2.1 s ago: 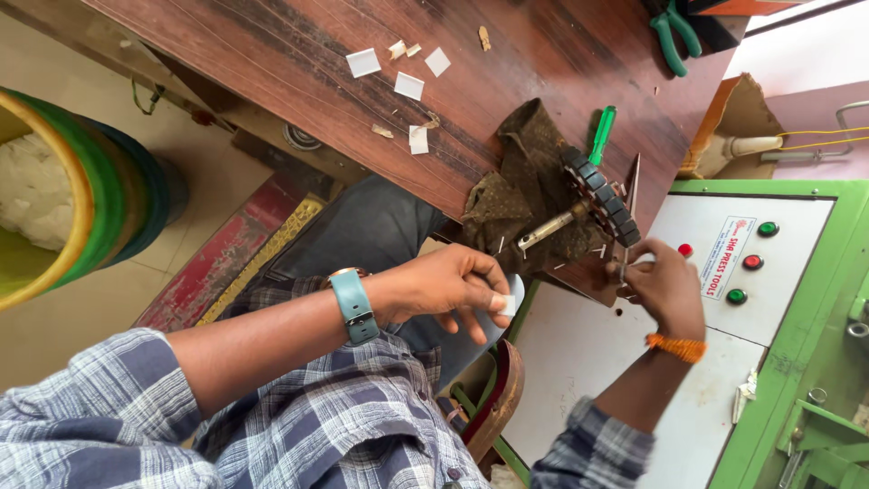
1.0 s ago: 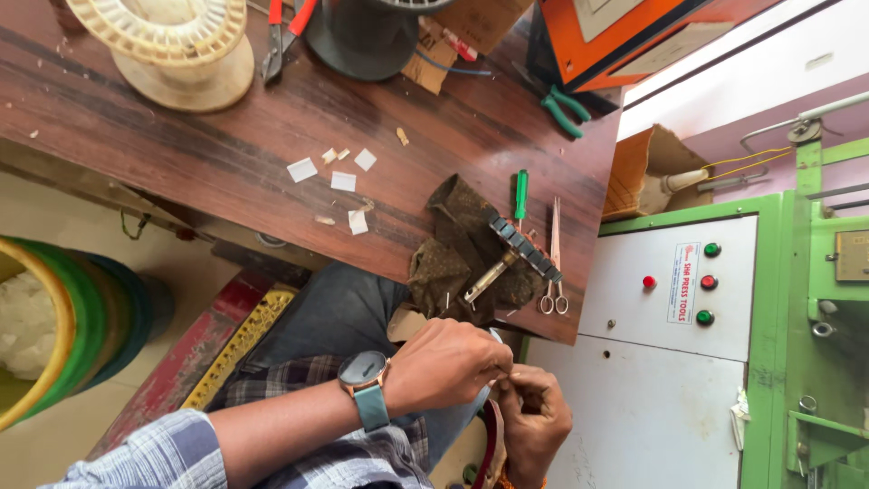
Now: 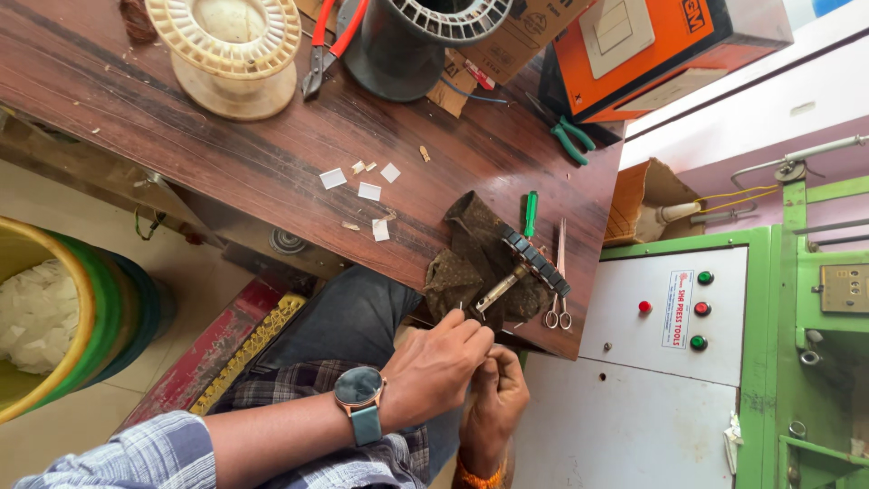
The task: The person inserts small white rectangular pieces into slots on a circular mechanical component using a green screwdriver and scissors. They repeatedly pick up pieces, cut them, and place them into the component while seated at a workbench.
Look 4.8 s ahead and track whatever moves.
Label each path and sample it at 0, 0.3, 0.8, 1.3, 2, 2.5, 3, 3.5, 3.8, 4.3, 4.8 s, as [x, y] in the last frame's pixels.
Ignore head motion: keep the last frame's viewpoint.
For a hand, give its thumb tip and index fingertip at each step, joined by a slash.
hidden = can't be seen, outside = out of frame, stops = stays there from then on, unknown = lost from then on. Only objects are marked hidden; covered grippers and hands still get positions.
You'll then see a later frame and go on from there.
circular motor stator with shaft: [534, 262] [534, 262] [534, 262] [534, 262] [534, 262] [534, 262] [534, 262] [534, 262] [534, 262] [551, 270] [525, 263]
small white insulation piece: hidden hidden hidden hidden hidden hidden hidden hidden hidden [576, 439] [547, 321]
left hand: [479, 369]/[476, 357] [505, 370]/[506, 357] [517, 365]/[521, 360] [519, 377]/[518, 371] [521, 411]/[517, 412] [507, 407]/[502, 395] [503, 400]/[496, 393] [480, 431]/[500, 417] [527, 405]/[543, 403] [529, 264]/[549, 258] [525, 275]/[529, 245]
right hand: [490, 359]/[486, 350] [517, 375]/[514, 362] [522, 367]/[537, 364] [522, 376]/[535, 376] [522, 420]/[535, 424] [511, 412]/[515, 404] [504, 402]/[516, 398] [492, 429]/[488, 421] [538, 425]/[534, 414] [575, 448]/[576, 438] [553, 325]/[564, 327]

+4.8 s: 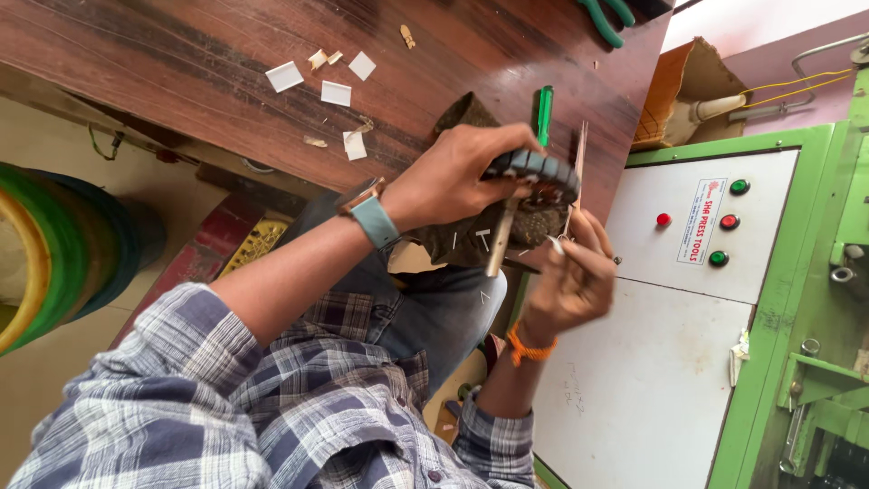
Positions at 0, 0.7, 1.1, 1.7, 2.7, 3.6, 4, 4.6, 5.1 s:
circular motor stator with shaft: [532, 177] [546, 159] [545, 169] [540, 187] [536, 170] [528, 180] [531, 185] stops
green-handled screwdriver: [543, 122] [543, 122] [693, 188] [637, 215] [619, 238] [638, 236] [631, 227] [621, 229] [643, 221]
small white insulation piece: [555, 244] hidden hidden [551, 138] stops
left hand: [532, 190]/[539, 153] [558, 195]/[546, 144] [535, 182]/[566, 142] [522, 190]/[568, 168] [535, 190]/[563, 151] [531, 207]/[562, 168] [532, 208]/[562, 174] [526, 197]/[565, 168] [535, 207]/[571, 177]
right hand: [562, 248]/[574, 249] [545, 131]/[568, 91] [699, 188]/[746, 162] [631, 205]/[733, 210] [595, 224]/[678, 233] [630, 230]/[708, 233] [622, 220]/[703, 222] [617, 216]/[694, 228] [640, 212]/[719, 220]

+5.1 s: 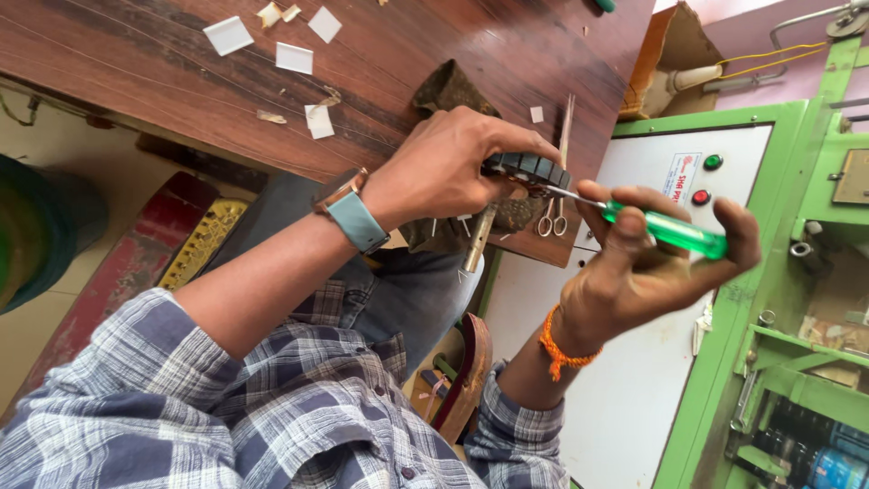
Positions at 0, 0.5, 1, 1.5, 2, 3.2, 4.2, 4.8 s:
circular motor stator with shaft: [525, 173] [528, 172] [499, 179] [492, 183] [504, 172] [530, 150] stops
green-handled screwdriver: [649, 224] [616, 225] [614, 147] [561, 76] stops
small white insulation piece: [536, 114] [536, 114] [536, 114] [536, 114] [595, 183] [529, 188] [554, 166] [555, 169]
left hand: [519, 190]/[559, 159] [517, 186]/[561, 154] [495, 204]/[537, 169] [482, 210]/[522, 177] [500, 197]/[542, 150] [509, 156]/[545, 133] [520, 149]/[552, 125] [525, 175]/[556, 127]
right hand: [635, 205]/[714, 213] [593, 205]/[676, 210] [604, 148]/[653, 104] [549, 112]/[559, 87] [615, 153]/[615, 146] [530, 198]/[546, 195] [562, 171]/[572, 170] [562, 176]/[575, 173]

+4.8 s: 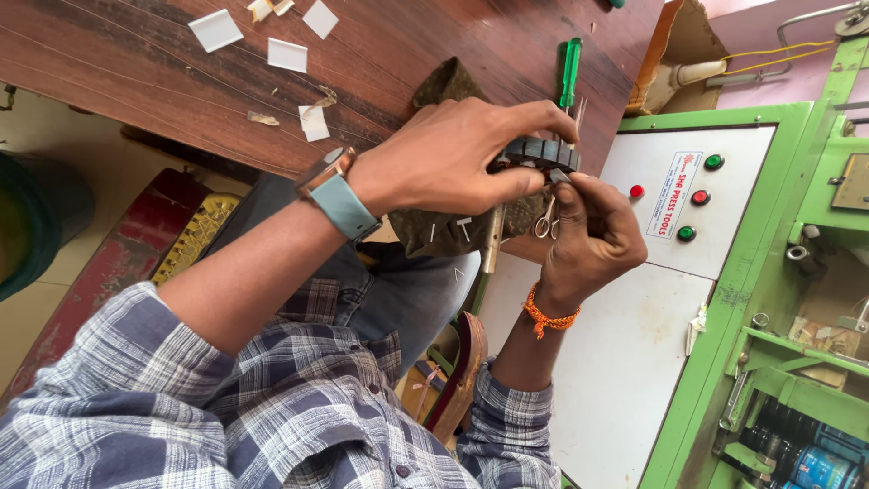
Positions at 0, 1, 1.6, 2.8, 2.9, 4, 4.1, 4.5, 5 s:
circular motor stator with shaft: [538, 156] [538, 171] [550, 176] [565, 163] [568, 156] [532, 180] [529, 188] [517, 213] [509, 224]
small white insulation piece: [558, 177] [543, 187] [554, 194] hidden hidden [539, 196] [536, 203] [518, 224] [512, 235]
left hand: [527, 181]/[561, 133] [513, 187]/[510, 166] [520, 186]/[517, 171] [532, 177]/[521, 165] [531, 173]/[519, 160] [526, 215]/[543, 158] [523, 216]/[530, 164] [507, 232]/[507, 187] [509, 243]/[507, 194]
right hand: [564, 181]/[577, 178] [546, 193]/[558, 190] [560, 197]/[565, 196] [577, 187]/[577, 181] [577, 183]/[574, 176] [541, 203]/[580, 149] [538, 212]/[576, 152] [520, 232]/[548, 183] [517, 235]/[531, 204]

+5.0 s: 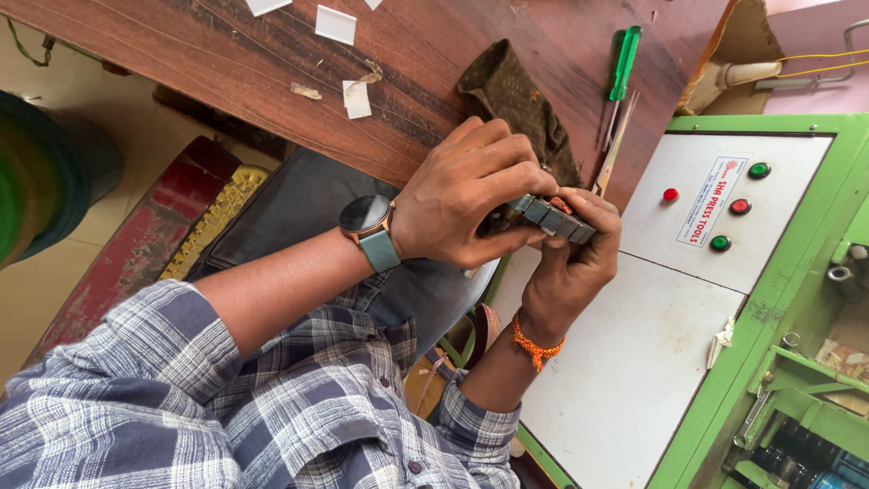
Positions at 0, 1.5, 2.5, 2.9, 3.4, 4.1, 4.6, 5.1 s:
circular motor stator with shaft: [546, 219] [533, 216] [555, 168] [544, 141] [526, 93] [548, 143] [551, 163] [554, 166]
green-handled screwdriver: [622, 73] [622, 73] [622, 73] [622, 73] [622, 73] [738, 95] [762, 279] [705, 231]
small white insulation piece: [549, 231] hidden [627, 156] [604, 139] [567, 111] stops
left hand: [544, 239]/[548, 188] [522, 249]/[526, 240] [524, 164]/[558, 123] [522, 104]/[579, 64] [552, 144]/[533, 51] [537, 159]/[560, 90] [537, 190]/[558, 133] [535, 187]/[567, 127]
right hand: [553, 231]/[569, 200] [557, 283]/[546, 266] [633, 168]/[631, 172] [574, 207]/[573, 179] [554, 164]/[554, 148] [712, 84]/[723, 66] [769, 290]/[805, 246] [692, 213]/[773, 197]

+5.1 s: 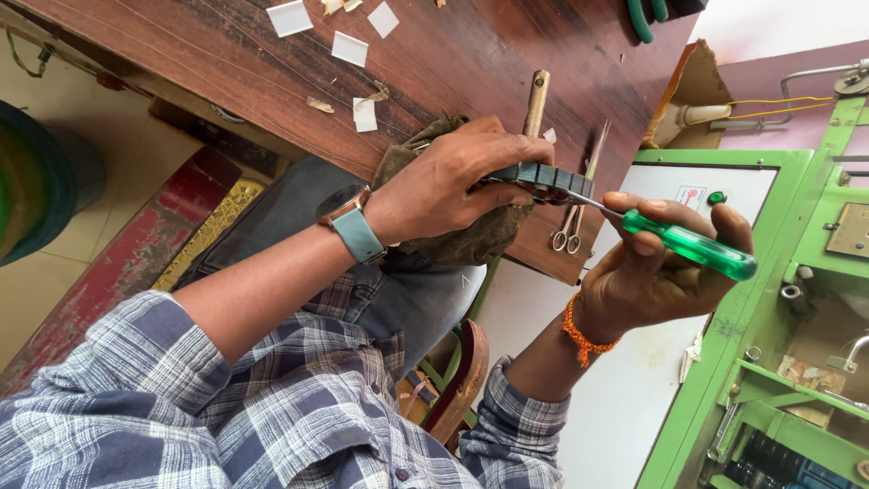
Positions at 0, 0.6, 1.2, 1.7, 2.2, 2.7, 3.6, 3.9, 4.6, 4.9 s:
circular motor stator with shaft: [540, 182] [539, 189] [540, 179] [525, 176] [520, 181] [544, 174] [516, 180] [508, 178] [483, 219] [495, 225]
green-handled screwdriver: [672, 238] [665, 220] [617, 261] [676, 255] [650, 235] [638, 235] [597, 164] [596, 126] [612, 124] [612, 124]
small white insulation piece: [550, 136] [550, 136] [550, 136] [550, 136] [550, 136] [550, 136] [550, 136] [550, 136] [550, 136] [542, 118]
left hand: [523, 201]/[552, 147] [519, 207]/[548, 164] [521, 194]/[538, 157] [509, 191]/[526, 151] [508, 202]/[532, 158] [526, 189]/[567, 143] [497, 193]/[533, 160] [492, 192]/[529, 154] [449, 224]/[500, 201] [466, 227]/[512, 206]
right hand: [660, 223]/[727, 211] [643, 209]/[699, 183] [591, 252]/[652, 237] [677, 254]/[788, 273] [633, 220]/[727, 224] [618, 219]/[697, 230] [592, 166]/[632, 133] [573, 133]/[588, 120] [556, 135]/[557, 120] [530, 122]/[538, 106]

